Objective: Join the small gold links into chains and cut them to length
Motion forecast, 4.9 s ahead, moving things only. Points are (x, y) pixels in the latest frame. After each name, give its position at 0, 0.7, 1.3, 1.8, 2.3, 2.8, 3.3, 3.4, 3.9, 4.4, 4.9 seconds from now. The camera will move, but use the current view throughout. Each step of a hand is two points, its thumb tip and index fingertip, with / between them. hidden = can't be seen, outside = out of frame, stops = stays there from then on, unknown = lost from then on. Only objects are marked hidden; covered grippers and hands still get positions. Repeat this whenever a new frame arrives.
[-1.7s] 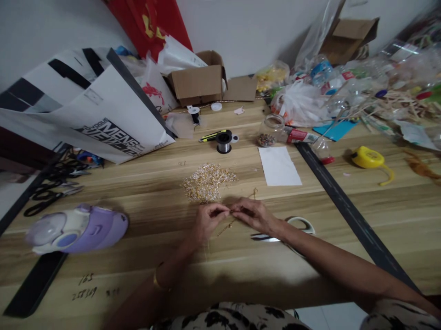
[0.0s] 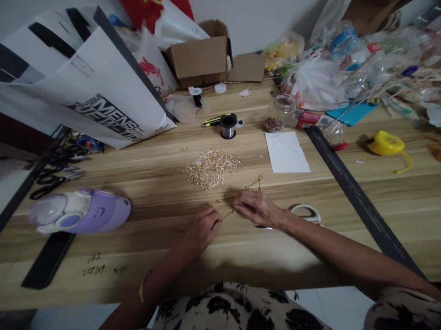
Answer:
left hand: (220, 221)/(222, 228) (221, 220)/(223, 225) (222, 218)/(223, 222) (229, 203)/(229, 206) stops

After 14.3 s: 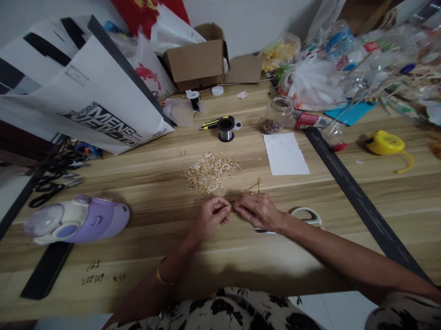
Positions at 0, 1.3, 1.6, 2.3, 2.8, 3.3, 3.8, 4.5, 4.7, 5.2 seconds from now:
right hand: (238, 210)/(235, 210) (237, 211)/(235, 212) (237, 212)/(233, 211) (237, 213)/(236, 209) (243, 201)/(233, 198) (239, 204)/(234, 203) (238, 205)/(232, 204) (239, 208)/(238, 209) stops

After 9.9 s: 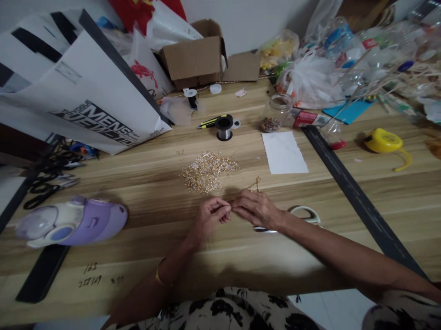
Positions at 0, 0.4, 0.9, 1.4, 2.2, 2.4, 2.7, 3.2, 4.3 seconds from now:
thin gold link chain: (232, 206) (231, 207) (231, 207) (231, 206) (221, 205) (220, 206) (220, 204) (224, 203) (224, 205)
left hand: (233, 207)/(230, 210) (232, 206)/(231, 213) (229, 207)/(229, 212) (224, 208)/(224, 213) (220, 205)/(218, 205) (217, 202)/(211, 204) (212, 201)/(212, 203) (219, 196)/(221, 195) (223, 202)/(219, 203)
right hand: (236, 211)/(234, 210) (236, 211)/(233, 209) (235, 212)/(231, 209) (235, 213)/(234, 200) (218, 210)/(222, 209) (221, 207)/(224, 207) (226, 204)/(228, 207) stops

